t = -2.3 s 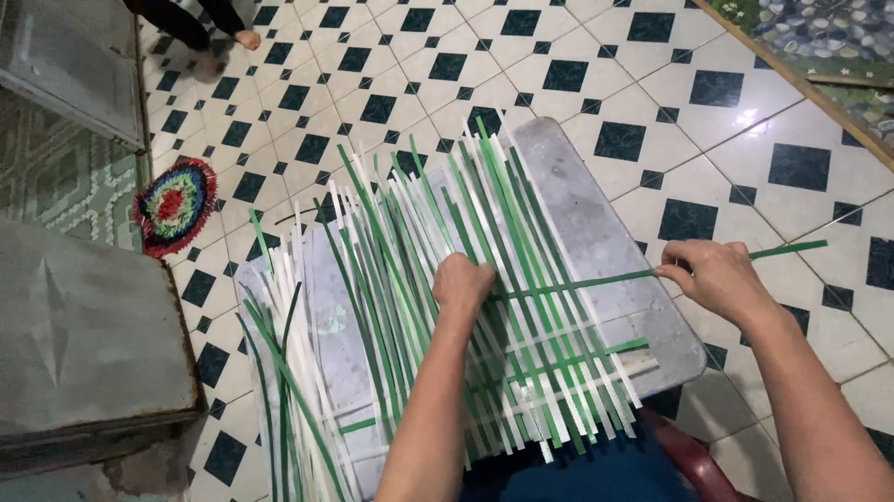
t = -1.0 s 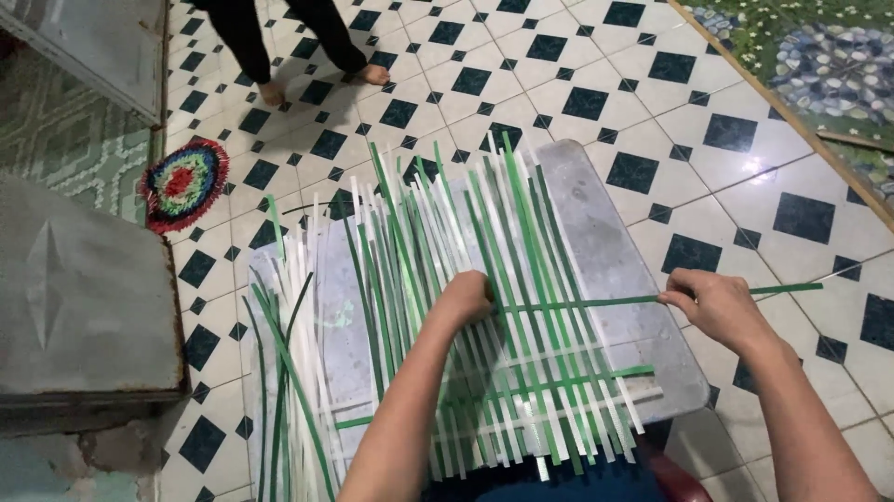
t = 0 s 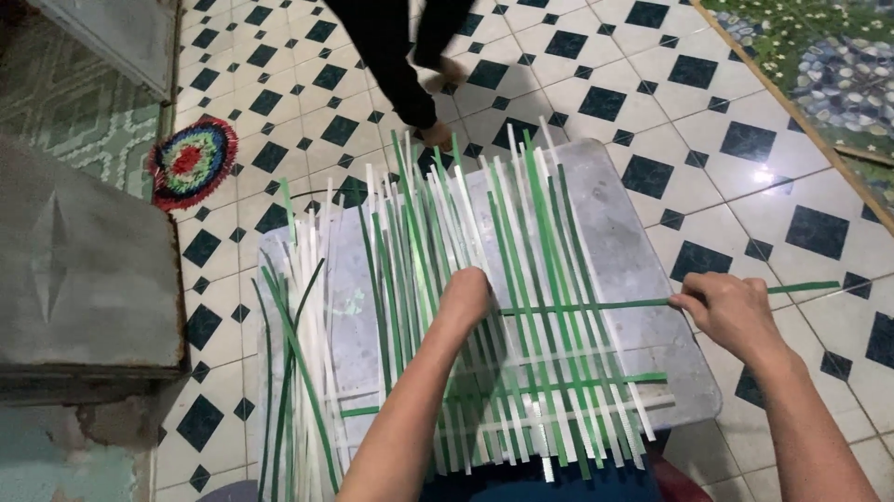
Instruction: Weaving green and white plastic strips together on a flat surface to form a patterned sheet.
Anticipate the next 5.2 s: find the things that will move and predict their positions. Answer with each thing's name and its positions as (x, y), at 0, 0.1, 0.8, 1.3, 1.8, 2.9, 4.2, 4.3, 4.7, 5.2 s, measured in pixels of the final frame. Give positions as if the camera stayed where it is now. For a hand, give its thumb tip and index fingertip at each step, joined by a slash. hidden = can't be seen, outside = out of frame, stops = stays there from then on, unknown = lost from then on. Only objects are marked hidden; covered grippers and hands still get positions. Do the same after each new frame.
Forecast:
left hand: (480, 296)/(481, 303) (484, 304)/(500, 302) (484, 286)/(486, 280) (489, 275)/(482, 274) (495, 281)/(492, 281) (481, 289)/(490, 283) (488, 326)/(491, 315) (485, 328)/(489, 315) (458, 308)/(468, 294) (454, 330)/(488, 293)

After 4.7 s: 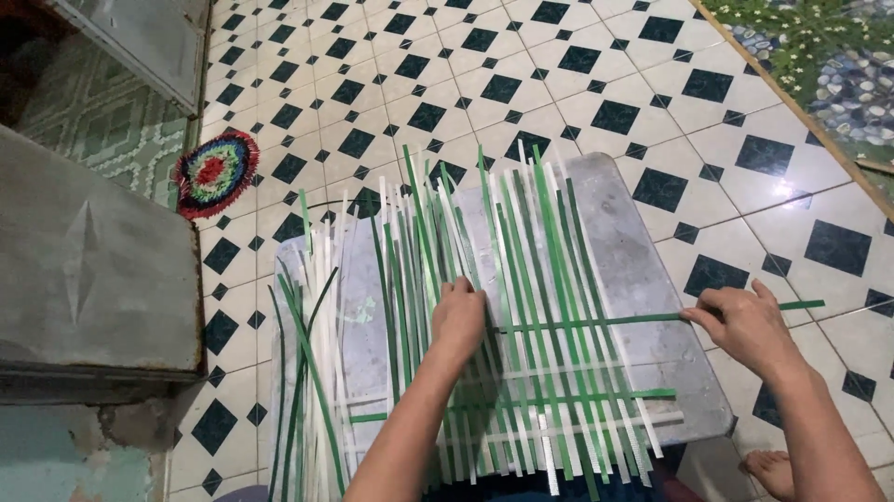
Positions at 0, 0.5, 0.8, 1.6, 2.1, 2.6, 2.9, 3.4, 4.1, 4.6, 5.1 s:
left hand: (465, 318)/(476, 304) (461, 340)/(495, 304) (473, 357)/(502, 317) (483, 296)/(481, 292) (485, 296)/(474, 301) (487, 296)/(487, 299) (474, 336)/(485, 335) (468, 344)/(483, 334) (462, 305)/(459, 313) (475, 303)/(460, 279) (475, 295)/(471, 300)
right hand: (685, 314)/(701, 318) (684, 316)/(702, 321) (684, 317)/(699, 323) (685, 317)/(701, 321) (685, 317)/(704, 326) (680, 315)/(698, 324) (675, 314)/(696, 322) (674, 312)/(694, 324) (668, 317)/(689, 323) stops

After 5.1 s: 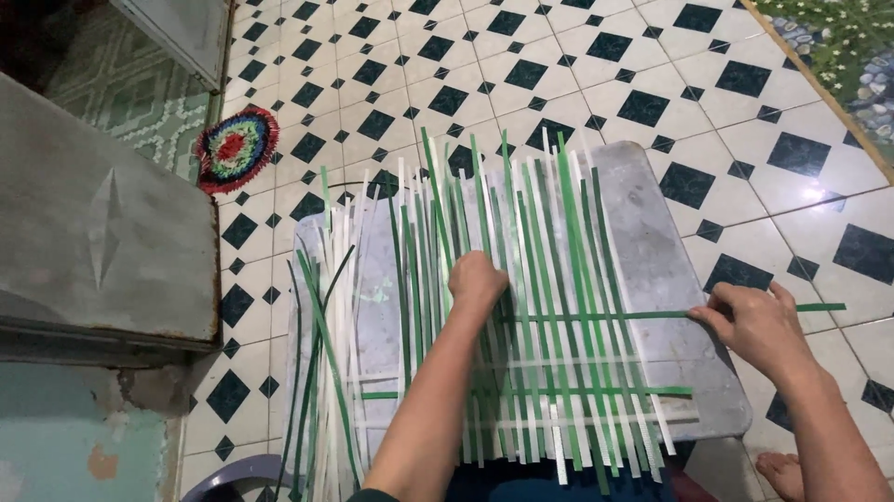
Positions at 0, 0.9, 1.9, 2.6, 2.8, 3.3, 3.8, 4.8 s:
dark green plastic strip: (662, 314) (656, 316) (644, 312) (646, 313) (645, 313) (644, 314) (646, 314) (626, 316)
left hand: (494, 278)/(491, 282) (484, 321)/(496, 314) (481, 304)/(490, 309) (467, 304)/(470, 305) (460, 313)/(466, 308) (472, 339)/(480, 334) (477, 327)/(477, 333) (478, 340)/(472, 309)
right hand: (693, 312)/(713, 321) (688, 317)/(712, 317) (670, 306)/(711, 307) (674, 311)/(714, 313) (674, 311)/(713, 313) (688, 312)/(713, 314) stops

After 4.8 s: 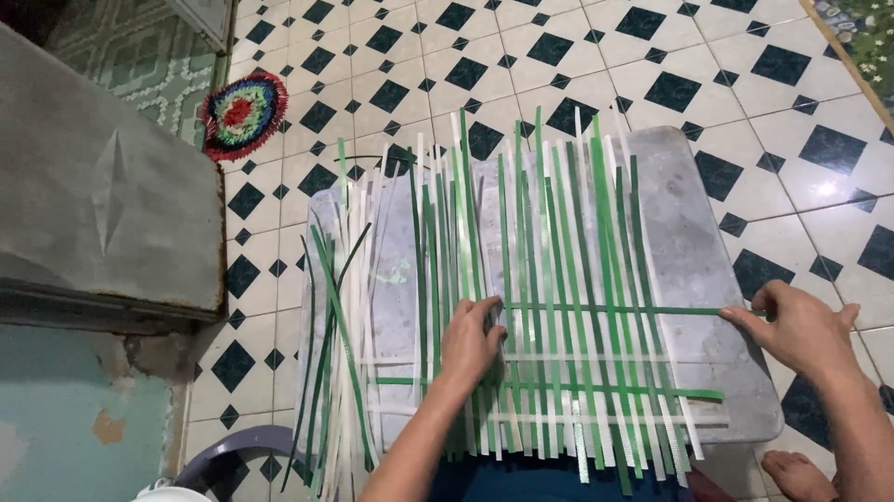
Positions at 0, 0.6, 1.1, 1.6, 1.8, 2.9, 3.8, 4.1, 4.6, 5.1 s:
left hand: (502, 328)/(496, 296) (498, 311)/(499, 299) (495, 314)/(498, 306) (477, 320)/(494, 305) (486, 313)/(495, 304) (482, 316)/(497, 305) (493, 314)/(497, 323) (493, 320)/(490, 296) (501, 326)/(497, 300) (495, 311)/(498, 311)

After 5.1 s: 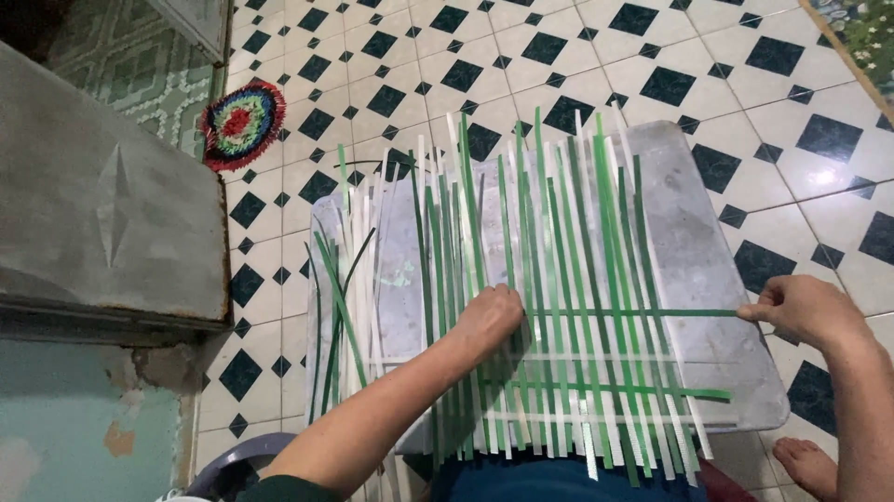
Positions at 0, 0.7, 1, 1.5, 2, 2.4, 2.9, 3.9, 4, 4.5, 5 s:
dark green plastic strip: (645, 312) (644, 311) (645, 309) (644, 308) (642, 308) (642, 309) (638, 308) (627, 307) stops
left hand: (502, 311)/(504, 312) (490, 320)/(503, 298) (496, 325)/(501, 281) (500, 323)/(499, 281) (494, 296)/(489, 270) (499, 283)/(490, 298) (499, 294)/(483, 300) (479, 309)/(480, 305) (484, 310)/(484, 303) (477, 300)/(482, 283) (484, 294)/(474, 293)
right hand: (734, 310)/(770, 321) (733, 308)/(764, 321) (735, 309)/(763, 320) (744, 303)/(768, 310) (741, 307)/(766, 312) (742, 307)/(769, 316) (739, 308)/(765, 315) (736, 306)/(749, 307) stops

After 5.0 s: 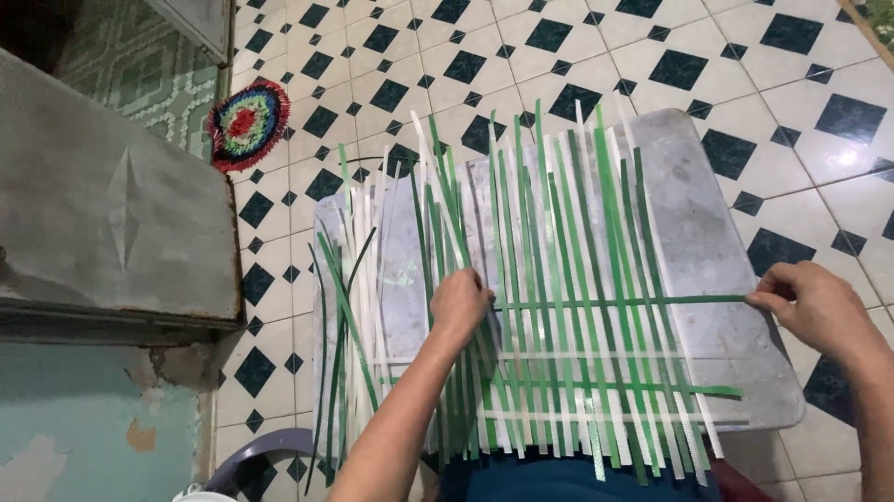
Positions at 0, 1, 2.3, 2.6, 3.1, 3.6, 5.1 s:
left hand: (488, 292)/(478, 292) (490, 288)/(490, 290) (468, 310)/(467, 300) (476, 295)/(469, 285) (482, 294)/(470, 290) (480, 295)/(466, 287) (461, 322)/(470, 325)
right hand: (749, 300)/(767, 303) (749, 298)/(767, 298) (753, 296)/(760, 290) (750, 295)/(759, 289) (751, 294)/(761, 294) (749, 294)/(760, 295) (745, 293)/(751, 289)

